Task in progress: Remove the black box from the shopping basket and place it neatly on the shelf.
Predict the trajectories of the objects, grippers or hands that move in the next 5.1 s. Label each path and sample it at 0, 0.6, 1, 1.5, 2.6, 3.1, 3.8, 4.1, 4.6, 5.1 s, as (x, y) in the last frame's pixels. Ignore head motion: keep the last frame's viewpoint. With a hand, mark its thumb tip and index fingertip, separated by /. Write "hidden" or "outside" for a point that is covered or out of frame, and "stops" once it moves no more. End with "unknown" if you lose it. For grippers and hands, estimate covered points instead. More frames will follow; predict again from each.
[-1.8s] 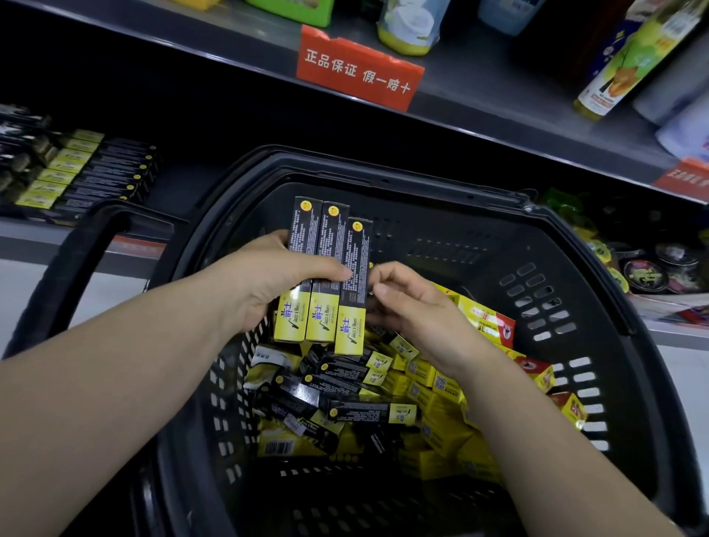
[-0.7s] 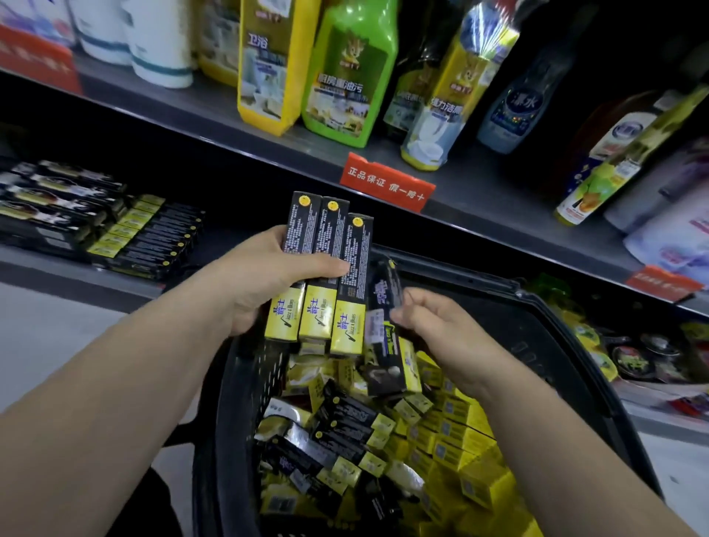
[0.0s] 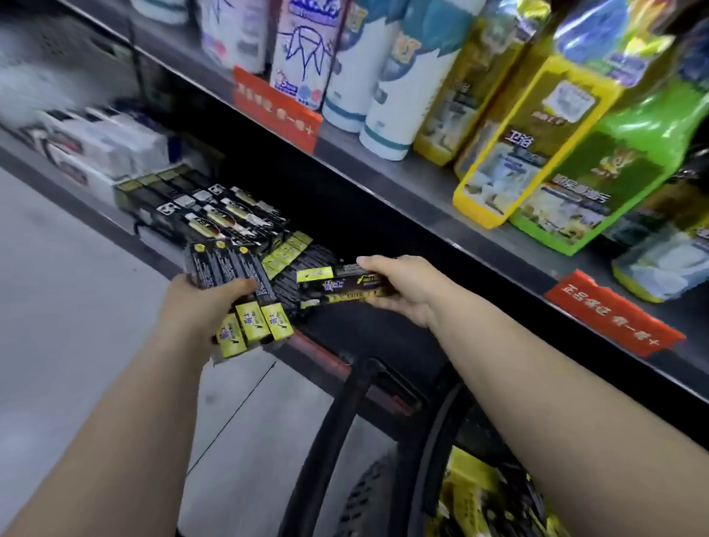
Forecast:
black box with yellow end: (216, 301) (226, 296) (187, 291) (195, 291) (203, 289) (218, 294) (239, 295) (230, 298) (244, 290) (298, 243)
black box with yellow end: (240, 293) (245, 283) (207, 281) (213, 280) (220, 271) (235, 282) (285, 287) (317, 237) (294, 261) (296, 265)
black box with yellow end: (266, 293) (265, 280) (226, 281) (235, 279) (289, 235) (289, 269) stops
black box with yellow end: (343, 283) (295, 261) (269, 278) (275, 277) stops
left hand: (258, 273)/(223, 276) (251, 267)/(225, 272) (219, 268)/(187, 268) (227, 269)/(199, 266) (233, 258)/(225, 266) (240, 271)/(221, 270) (272, 268)/(269, 274) (225, 264)/(228, 273) (249, 274)/(245, 279) (239, 263)/(246, 267)
right hand: (353, 261)/(357, 268) (316, 277)/(320, 267) (284, 300)/(290, 284) (285, 298)/(292, 275) (296, 261)/(308, 243) (281, 284)/(296, 258) (285, 280)/(274, 250) (328, 248)/(337, 241) (301, 275)/(301, 242) (308, 251)/(315, 243)

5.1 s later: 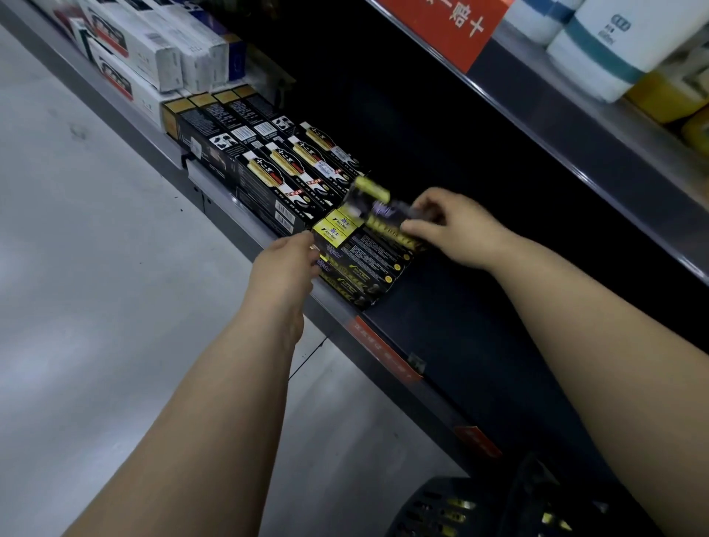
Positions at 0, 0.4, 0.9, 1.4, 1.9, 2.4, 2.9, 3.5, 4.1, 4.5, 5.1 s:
black box with yellow end: (385, 213) (382, 230) (385, 230) (385, 230) (385, 230) (385, 230) (385, 230) (385, 230) (385, 230) (385, 230) hidden
black box with yellow end: hidden hidden hidden outside outside outside outside outside hidden hidden (339, 315)
black box with yellow end: hidden hidden hidden hidden hidden outside outside outside hidden hidden (379, 302)
black box with yellow end: hidden hidden hidden hidden outside outside outside outside outside outside (460, 254)
left hand: (311, 232)/(316, 237) (363, 297)/(355, 271) (433, 265)/(446, 260) outside outside outside outside outside/(650, 534) outside (703, 515)/(700, 516) (363, 262)/(344, 261)
right hand: (399, 225)/(408, 215) (398, 242)/(396, 223) (415, 249)/(410, 233) outside outside outside outside outside outside outside (486, 214)/(490, 251)

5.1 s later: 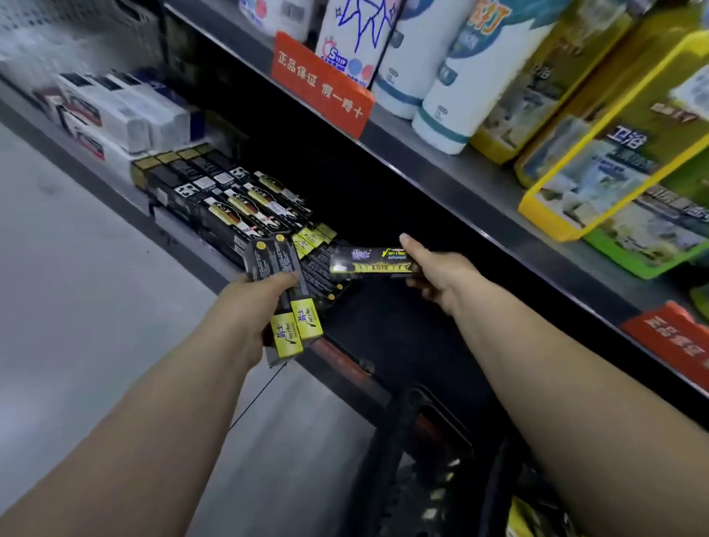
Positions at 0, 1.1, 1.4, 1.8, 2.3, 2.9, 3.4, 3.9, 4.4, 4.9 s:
black box with yellow end: (273, 301) (308, 287) (286, 287) (300, 286) (320, 281) (367, 214) (352, 222) (343, 235) (351, 237) (351, 237)
black box with yellow end: (297, 288) (324, 272) (348, 228) (339, 237) (317, 231) (317, 231) (317, 231) hidden hidden hidden
black box with yellow end: outside outside outside outside outside outside outside outside outside (542, 512)
left hand: (301, 274)/(287, 275) (333, 274)/(327, 272) (296, 256)/(298, 267) (305, 267)/(301, 276) (324, 276)/(313, 269) (326, 286)/(303, 272) (325, 292)/(304, 278) (331, 285)/(323, 267) (490, 362)/(495, 360) outside
right hand: (397, 233)/(404, 261) (333, 289)/(299, 231) (366, 247)/(377, 237) (365, 255)/(361, 240) (339, 279)/(304, 234) (389, 231)/(393, 216) (376, 231)/(373, 218) (348, 248)/(353, 229) (476, 333)/(470, 332) (556, 532)/(559, 489)

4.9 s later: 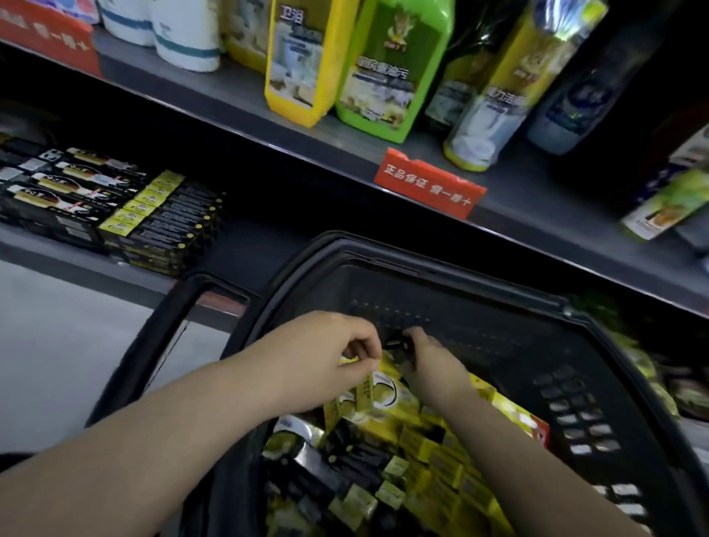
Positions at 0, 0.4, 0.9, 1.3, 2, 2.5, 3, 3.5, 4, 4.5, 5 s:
black box with yellow end: (401, 352) (391, 358) (360, 363) (360, 366) (356, 376) (346, 366) (356, 360) (355, 357) (345, 353) (345, 342) (200, 248)
black box with yellow end: hidden hidden (353, 449) (354, 447) (376, 388) (368, 371) (376, 360) (376, 355) (369, 353) (372, 342) (257, 246)
black box with yellow end: hidden (378, 475) (378, 475) (378, 475) (378, 475) (352, 465) (423, 372) (411, 372) (399, 372) (405, 356) (275, 242)
black box with yellow end: (335, 481) (335, 481) (335, 481) (335, 481) (335, 481) (335, 481) (335, 481) (335, 481) (326, 474) (416, 431) (340, 286)
left hand: (384, 358)/(390, 359) (396, 371)/(375, 327) (382, 348)/(371, 323) (380, 355)/(377, 327) (386, 388)/(382, 351) (381, 368)/(360, 329) (392, 356)/(375, 332) (406, 365)/(386, 324) (400, 366)/(372, 310) (413, 347)/(378, 301) (288, 232)/(269, 226)
right hand: (402, 359)/(404, 330) (379, 340)/(393, 334) (359, 458)/(345, 415) (352, 462)/(339, 407) (399, 341)/(390, 333) (354, 490)/(359, 441) (415, 354)/(391, 357) (395, 355)/(396, 314) (340, 494)/(351, 476) (389, 408)/(407, 404) (321, 245)/(325, 236)

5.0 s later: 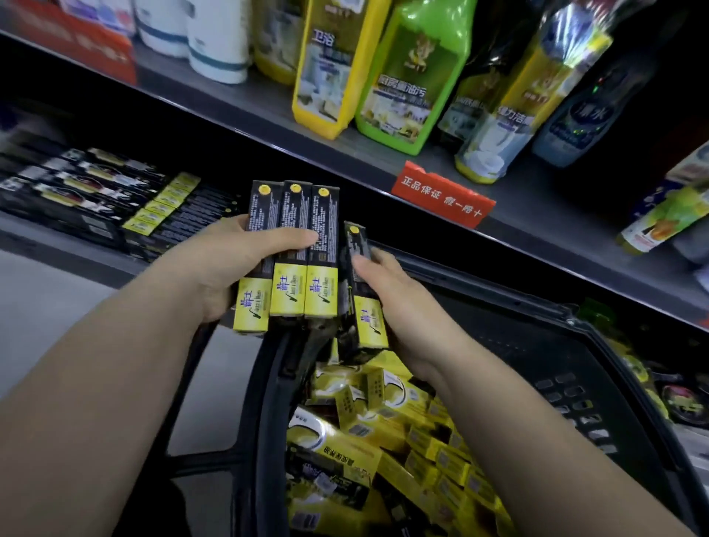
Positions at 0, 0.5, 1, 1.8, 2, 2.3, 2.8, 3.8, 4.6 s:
black box with yellow end: (258, 257) (85, 255) (65, 265) (86, 263) (94, 250) (88, 247) (117, 260) (114, 247) (133, 245)
black box with yellow end: (291, 252) (112, 240) (88, 247) (105, 246) (116, 235) (107, 227) (132, 241) (160, 201) (180, 202)
black box with yellow end: (322, 252) (134, 231) (102, 235) (121, 232) (133, 223) (155, 225) (182, 195) hidden (173, 212)
black box with yellow end: (363, 290) (207, 232) (164, 212) (156, 218) stops
left hand: (322, 241)/(299, 233) (126, 217)/(104, 232) (92, 226)/(72, 235) (114, 229)/(97, 234) (127, 221)/(122, 221) (120, 214)/(146, 224) (134, 224)/(131, 233) (122, 200)/(139, 219) (123, 220)/(132, 226)
right hand: (349, 252)/(347, 243) (218, 201)/(232, 210) (167, 215)/(199, 218) (160, 226)/(167, 193) (160, 226)/(86, 170) (159, 226)/(119, 190) (203, 209)/(205, 197) (175, 218)/(174, 191) (209, 208)/(188, 183)

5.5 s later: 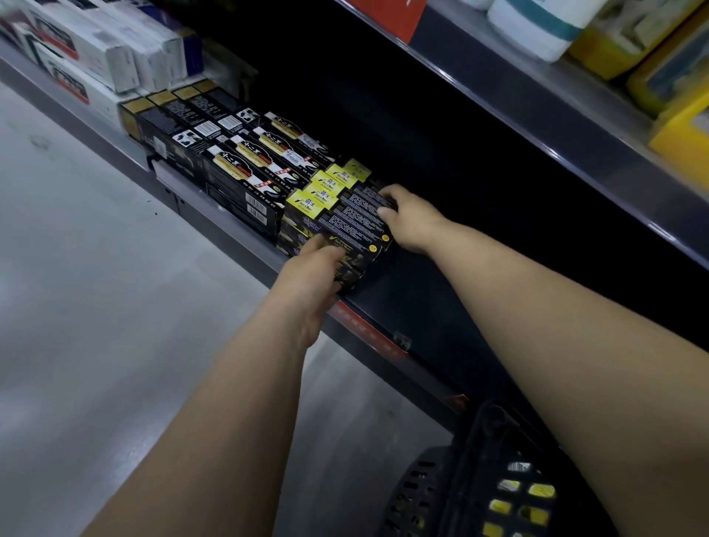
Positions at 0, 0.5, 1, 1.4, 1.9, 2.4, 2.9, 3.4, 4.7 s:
left hand: (341, 249)/(326, 232) (348, 261)/(327, 228) (509, 289)/(525, 298) outside outside outside outside outside outside
right hand: (376, 207)/(377, 192) (372, 216)/(379, 190) (489, 270)/(480, 253) outside outside outside outside outside outside

